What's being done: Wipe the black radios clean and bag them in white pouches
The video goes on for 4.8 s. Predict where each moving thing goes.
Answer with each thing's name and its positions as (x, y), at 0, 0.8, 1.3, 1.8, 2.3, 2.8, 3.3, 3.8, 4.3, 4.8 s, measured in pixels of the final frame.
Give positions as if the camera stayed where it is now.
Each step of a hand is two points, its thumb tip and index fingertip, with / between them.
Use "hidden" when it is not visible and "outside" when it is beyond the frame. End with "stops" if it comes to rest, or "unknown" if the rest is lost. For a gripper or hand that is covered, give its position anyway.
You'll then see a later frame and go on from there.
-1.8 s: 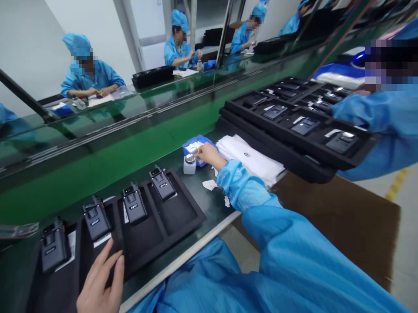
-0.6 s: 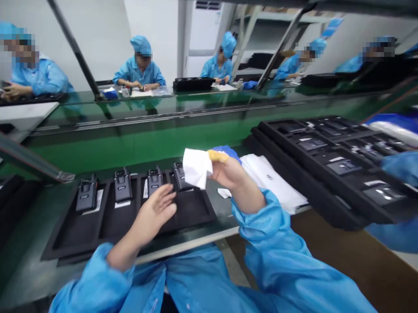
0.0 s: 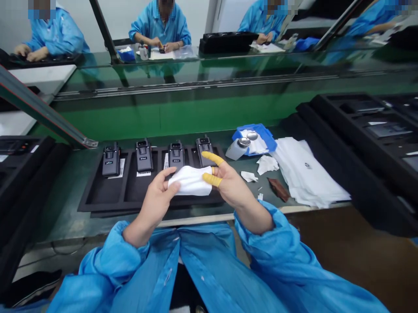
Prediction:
folded white wipe: (191, 181) (179, 181) (174, 183) (182, 192) (185, 184) (202, 182) (245, 141) (235, 137) (208, 138) (214, 140)
left hand: (182, 180)/(177, 168) (165, 184)/(166, 185) (165, 180)/(161, 182) (185, 192)/(181, 197) (177, 179)/(186, 180) (196, 175)/(201, 172) (214, 180)/(217, 170) stops
right hand: (200, 176)/(200, 153) (187, 183)/(184, 173) (179, 169)/(184, 173) (174, 172)/(178, 174) (188, 192)/(185, 194) (206, 188)/(196, 185) (253, 143)/(245, 143) (245, 140)/(236, 143) (216, 141)/(212, 149) (222, 141)/(217, 151)

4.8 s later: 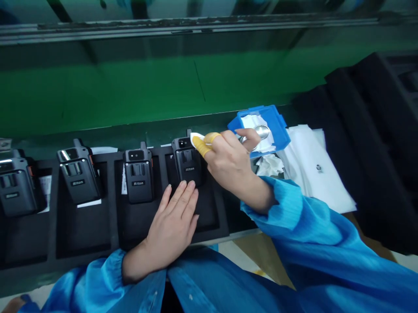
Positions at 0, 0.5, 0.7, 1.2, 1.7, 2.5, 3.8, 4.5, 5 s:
folded white wipe: (196, 139) (187, 169) (196, 167) (245, 138) (214, 138) (133, 156) (151, 167) (85, 153) (85, 155)
left hand: (194, 212)/(199, 190) (196, 211)/(198, 191) (195, 211)/(198, 190) (194, 213)/(198, 192) (145, 221)/(145, 203) (145, 221)/(148, 203) (131, 228)/(133, 207) (97, 218)/(93, 199) (97, 219)/(94, 200)
right hand: (209, 145)/(200, 156) (196, 176)/(195, 182) (204, 174)/(203, 181) (262, 149)/(249, 150) (230, 150)/(216, 148) (145, 161)/(147, 168) (161, 175)/(162, 180) (87, 157)/(100, 160) (86, 157)/(100, 160)

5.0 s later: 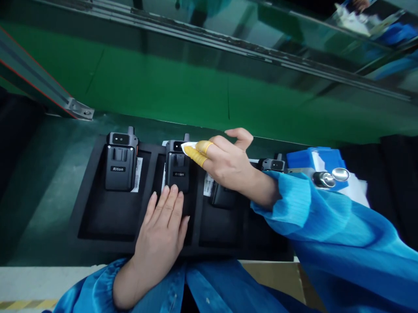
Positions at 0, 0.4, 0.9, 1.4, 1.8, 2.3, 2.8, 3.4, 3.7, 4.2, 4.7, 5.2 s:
folded white wipe: (188, 148) (196, 139) (208, 142) (177, 178) (198, 173) (139, 139) (110, 140) (112, 134) (135, 135) (106, 172) (287, 184) (376, 236)
right hand: (198, 152)/(196, 156) (206, 143)/(200, 145) (218, 145)/(210, 151) (190, 181)/(180, 179) (211, 178)/(206, 180) (157, 138)/(155, 143) (122, 143)/(133, 151) (129, 138)/(140, 148) (149, 136)/(160, 146) (123, 176)/(131, 178) (299, 195)/(281, 179) (364, 238)/(352, 220)

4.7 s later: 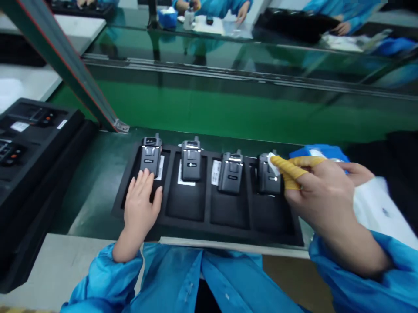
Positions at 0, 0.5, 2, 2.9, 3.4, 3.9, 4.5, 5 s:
black radio: (150, 156) (150, 156) (154, 147) stops
black radio: (191, 160) (191, 160) (191, 160) (191, 160) (190, 158) (192, 154) stops
black radio: (231, 172) (231, 172) (231, 172) (231, 172) (228, 169) (235, 164) (230, 165) (226, 156)
black radio: (269, 175) (269, 175) (275, 166) (269, 169) stops
folded white wipe: (272, 163) (353, 208) (305, 191) stops
left hand: (158, 188)/(154, 173) (170, 182)/(155, 161) (148, 160)/(154, 158) (186, 177)/(172, 154) (195, 177)/(181, 150) (194, 158)/(182, 152) (179, 161)/(191, 157) (212, 180)/(199, 166)
right hand: (286, 173)/(272, 164) (369, 220)/(358, 207) (293, 180)/(292, 174) (241, 189)/(251, 167) (223, 183)/(240, 163) (247, 169)/(235, 173) (234, 168)/(235, 171) (223, 178)/(239, 156)

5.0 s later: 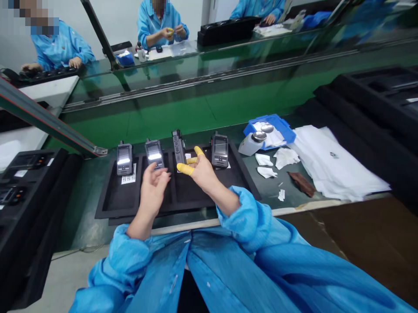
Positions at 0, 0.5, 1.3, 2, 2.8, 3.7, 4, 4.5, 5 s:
black radio: (179, 150) (176, 156) (180, 161) (180, 144) (184, 148) stops
small crumpled white wipe: (266, 172) (266, 172) (266, 172) (266, 172) (268, 171) (220, 124) (217, 125) (214, 136) (218, 136)
left hand: (163, 169)/(157, 162) (162, 163)/(184, 159) (165, 164)/(192, 168) (194, 153)/(172, 138) (216, 166)/(215, 161) (221, 168)/(217, 167) (220, 164)/(216, 168) (226, 178)/(224, 167) (224, 178)/(223, 168)
right hand: (174, 165)/(192, 147) (187, 183)/(187, 164) (194, 193)/(211, 165) (221, 185)/(241, 156) (278, 176)/(267, 176) (222, 126)/(215, 120) (219, 127)/(211, 123) (220, 136)/(214, 143) (227, 134)/(220, 141)

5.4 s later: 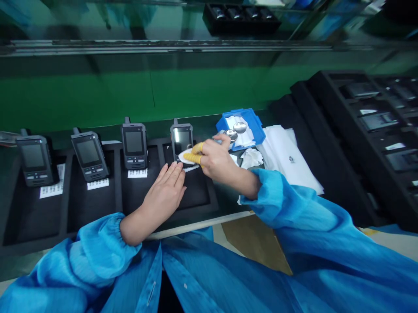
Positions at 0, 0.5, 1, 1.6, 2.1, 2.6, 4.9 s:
small crumpled white wipe: (185, 156) (179, 153) (153, 147) (125, 155) (129, 149) (138, 143) hidden
left hand: (183, 184)/(185, 172) (183, 184)/(184, 171) (142, 191)/(141, 176) (143, 191)/(143, 173) (144, 191)/(144, 174) (144, 191)/(145, 174) (99, 202)/(106, 185)
right hand: (196, 155)/(186, 159) (189, 154)/(178, 156) (170, 148)/(161, 151) (136, 152)/(140, 157) (142, 150)/(137, 152) (151, 147)/(146, 149) unknown

